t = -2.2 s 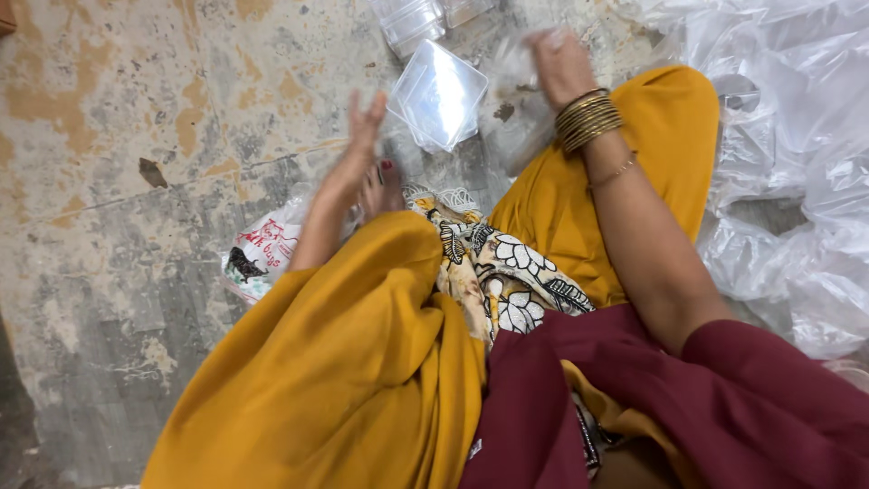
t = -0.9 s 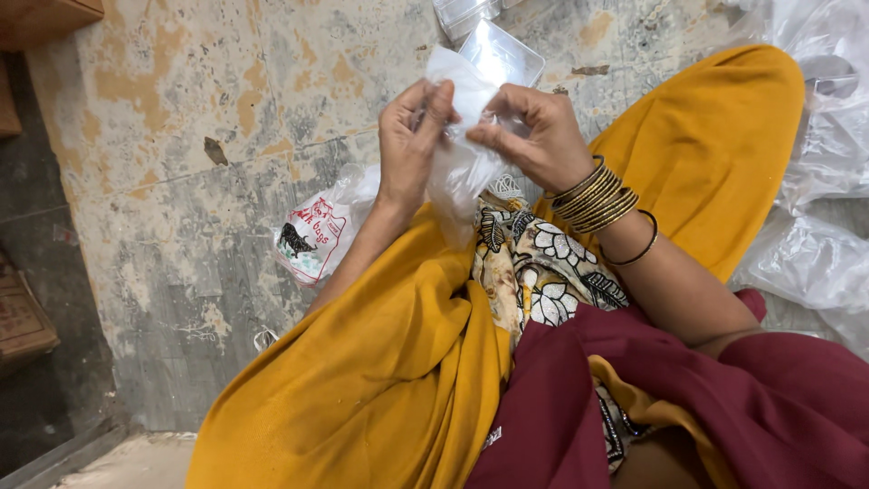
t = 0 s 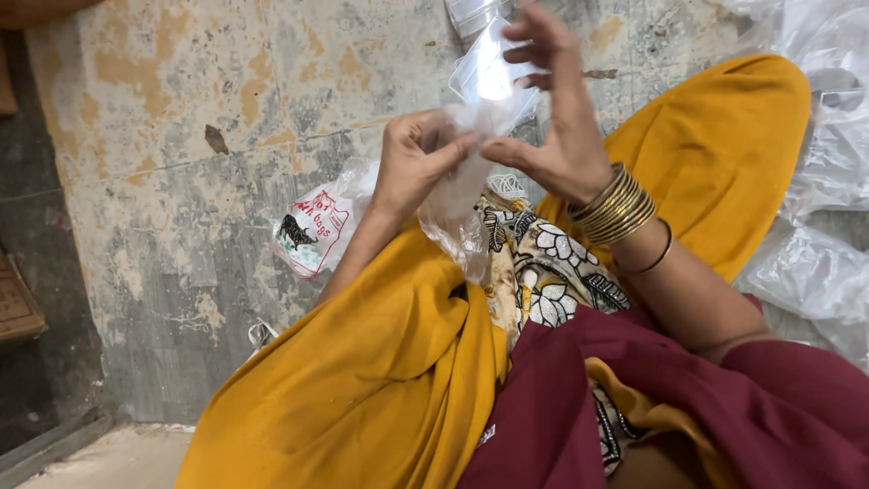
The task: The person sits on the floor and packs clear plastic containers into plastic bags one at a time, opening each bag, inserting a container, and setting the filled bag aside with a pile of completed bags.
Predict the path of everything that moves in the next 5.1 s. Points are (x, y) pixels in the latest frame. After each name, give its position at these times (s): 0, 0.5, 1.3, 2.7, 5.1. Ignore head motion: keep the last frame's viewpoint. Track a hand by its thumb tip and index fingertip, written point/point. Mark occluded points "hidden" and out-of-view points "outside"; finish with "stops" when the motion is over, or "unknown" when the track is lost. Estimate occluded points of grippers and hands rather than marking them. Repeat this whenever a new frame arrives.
clear plastic bag: (458, 197) (464, 187) (483, 190) (510, 136) hidden
clear plastic container: (494, 71) (494, 71) (494, 71) (514, 61) hidden
milk bags packet with cow print: (312, 228) (312, 228) (312, 228) (312, 228) (357, 217)
left hand: (472, 131)/(466, 139) (464, 107)/(463, 109) (462, 114)/(458, 120) (499, 70)/(487, 17) (356, 184)/(351, 190)
right hand: (493, 128)/(500, 79) (482, 111)/(485, 112) (495, 110)/(486, 120) (566, 92)/(555, 59) (614, 141)/(600, 123)

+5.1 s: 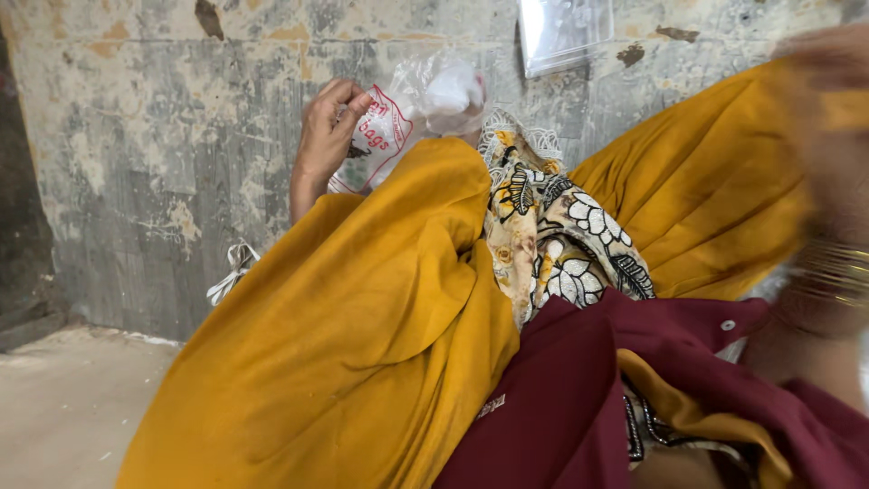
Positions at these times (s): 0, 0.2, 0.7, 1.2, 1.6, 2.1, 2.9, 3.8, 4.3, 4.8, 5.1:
milk bags packet with cow print: (372, 139) (387, 135) (346, 132) (346, 133) (342, 133) (340, 131) (335, 133) (338, 137) (322, 147) (332, 147) (332, 147)
bundle of clear plastic bags: (448, 92) (448, 92) (465, 105) (463, 102) (463, 97) (464, 99) (454, 91) (508, 66) (547, 26) (454, 47) (479, 52)
left hand: (368, 98)/(360, 106) (386, 99)/(380, 107) (453, 105)/(435, 50) (434, 87)/(422, 56) (425, 100)/(438, 67) (443, 105)/(444, 85) (440, 74)/(426, 90) (450, 127)/(437, 99) (420, 136)/(414, 119) outside outside
right hand: (707, 97)/(700, 70) (525, 93)/(516, 69) (496, 78)/(499, 90) (488, 92)/(494, 76) (496, 77)/(500, 71) (476, 94)/(485, 70) (480, 86)/(494, 79) (523, 62)/(524, 69) outside (480, 142)/(481, 126) (515, 110)/(529, 55)

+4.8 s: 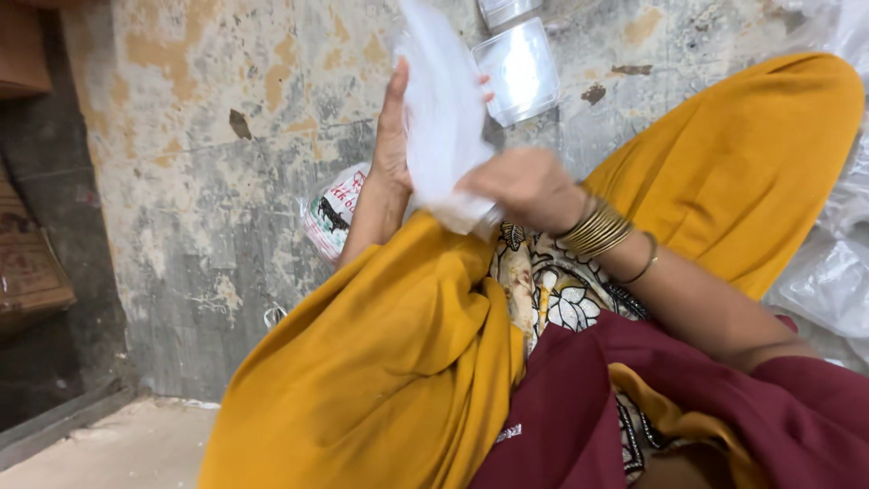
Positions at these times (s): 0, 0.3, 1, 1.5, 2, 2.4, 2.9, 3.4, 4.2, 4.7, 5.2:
bundle of clear plastic bags: (443, 115) (467, 116) (495, 123) (486, 123) (477, 118) (480, 111) (499, 131) (497, 134) (493, 144) (471, 80) (469, 92)
clear plastic container: (517, 71) (517, 71) (517, 71) (520, 67) (536, 53) (536, 51) (542, 56) (542, 56) (542, 56) (523, 87) (521, 110)
clear plastic bag: hidden hidden hidden hidden hidden hidden hidden hidden (565, 147) (510, 141) (515, 157)
left hand: (415, 72)/(457, 67) (461, 70)/(473, 56) (480, 78)/(471, 60) (467, 87)/(456, 74) (467, 96)/(459, 81) (476, 87)/(476, 84) (502, 94)/(491, 85) (496, 102)/(492, 84) (502, 140)/(512, 133) (495, 79)/(496, 80) (490, 85)/(496, 76)
right hand: (475, 191)/(474, 178) (496, 163)/(505, 116) (517, 103)/(513, 119) (524, 115)/(523, 24) (538, 94)/outside (503, 105)/(518, 43) (523, 90)/(523, 95) (536, 87)/(534, 107) (623, 53)/(618, 51) (563, 70)/(541, 57) (553, 99)/(540, 73)

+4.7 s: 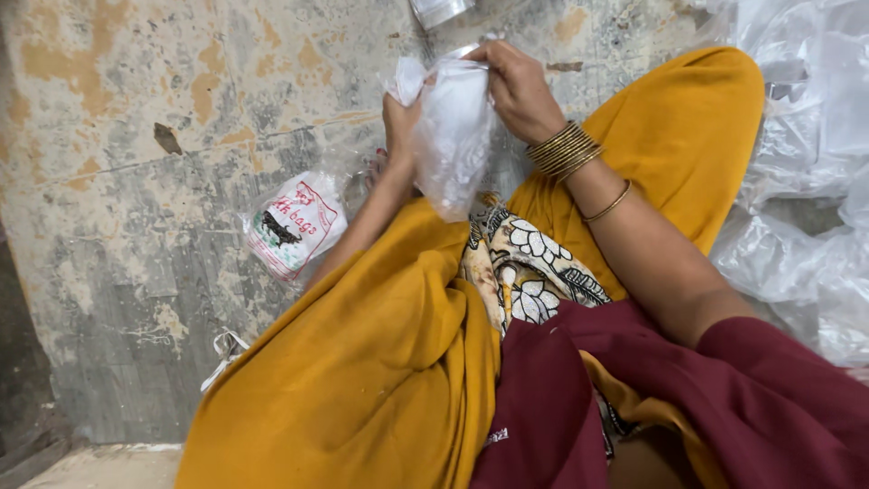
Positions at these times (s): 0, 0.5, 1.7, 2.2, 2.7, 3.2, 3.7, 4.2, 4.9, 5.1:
bundle of clear plastic bags: (409, 84) (407, 96) (408, 150) (415, 119) (428, 125) (433, 130) (437, 132) (432, 129) (412, 108) (402, 95)
clear plastic container: (459, 88) (459, 112) (659, 65) hidden hidden hidden hidden hidden hidden hidden
clear plastic bag: (454, 143) (460, 158) (631, 70) hidden hidden hidden hidden hidden hidden hidden
clear plastic container: (465, 77) (465, 77) (465, 77) (465, 77) (458, 73) (450, 63) (450, 63) (450, 63) (434, 67) (430, 62)
clear plastic bag: hidden hidden hidden hidden hidden hidden hidden (476, 98) (474, 134) (477, 132)
left hand: (432, 82)/(433, 83) (427, 88)/(432, 79) (380, 100)/(404, 111) (399, 98)/(398, 82) (409, 92)/(399, 80) (433, 102)/(424, 85) (425, 102)/(424, 91) (424, 111)/(442, 105) (425, 101)/(402, 64) (421, 90)/(397, 56)
right hand: (496, 70)/(474, 58) (489, 99)/(474, 74) (728, 93)/(705, 73) (806, 36)/outside (466, 108)/(473, 47) (452, 101)/(456, 96) (463, 87)/(459, 92) (508, 46)/(501, 57) (474, 81)/(464, 35) (470, 70)/(456, 47)

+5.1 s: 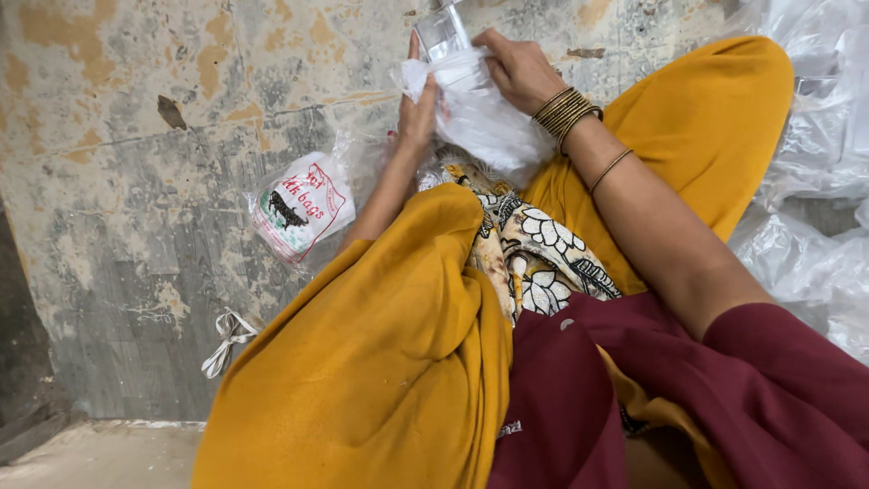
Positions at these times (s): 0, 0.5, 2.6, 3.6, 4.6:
bundle of clear plastic bags: (414, 79) (412, 78) (451, 141) (450, 136) (438, 84)
clear plastic container: (445, 45) (458, 106) hidden hidden hidden
clear plastic bag: (489, 120) (475, 141) hidden hidden hidden
stack of clear plastic containers: outside outside outside outside (510, 34)
left hand: (433, 74)/(411, 38) (435, 67)/(428, 70) (416, 133)/(421, 124) (430, 139)/(438, 127) (416, 14)/(441, 13)
right hand: (486, 55)/(472, 30) (481, 68)/(473, 63) unknown

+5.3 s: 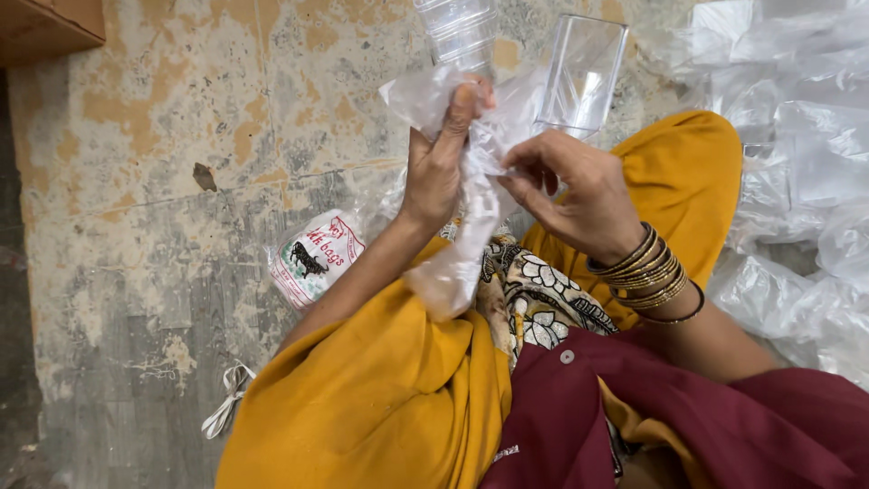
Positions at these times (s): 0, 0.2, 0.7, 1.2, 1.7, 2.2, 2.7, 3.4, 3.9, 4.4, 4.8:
bundle of clear plastic bags: (468, 170) (472, 178) (463, 189) (472, 201) (482, 203) (484, 83) (515, 240) (468, 128) (452, 172) (475, 175) (479, 157)
clear plastic container: (582, 73) (582, 73) (582, 73) (582, 73) (582, 73) (562, 57) (524, 108) (526, 241) hidden hidden hidden
clear plastic bag: hidden hidden (514, 174) (530, 182) (621, 181) (543, 167) (479, 127) (514, 246) hidden hidden hidden
left hand: (459, 102)/(486, 101) (442, 108)/(475, 126) (472, 147)/(477, 135) (468, 158)/(486, 155) (501, 181)/(512, 160) (509, 77)/(515, 63) (511, 112)/(512, 92) (509, 144)/(501, 113) (439, 183)/(434, 133) (459, 149)/(464, 121) (457, 154)/(463, 140)
right hand: (505, 182)/(518, 157) (523, 177)/(531, 189) (520, 129)/(526, 139) (577, 135)/(562, 146) (703, 108)/(683, 112) (625, 61)/(612, 24) (596, 51)/(576, 37) (549, 204)/(507, 167) unknown

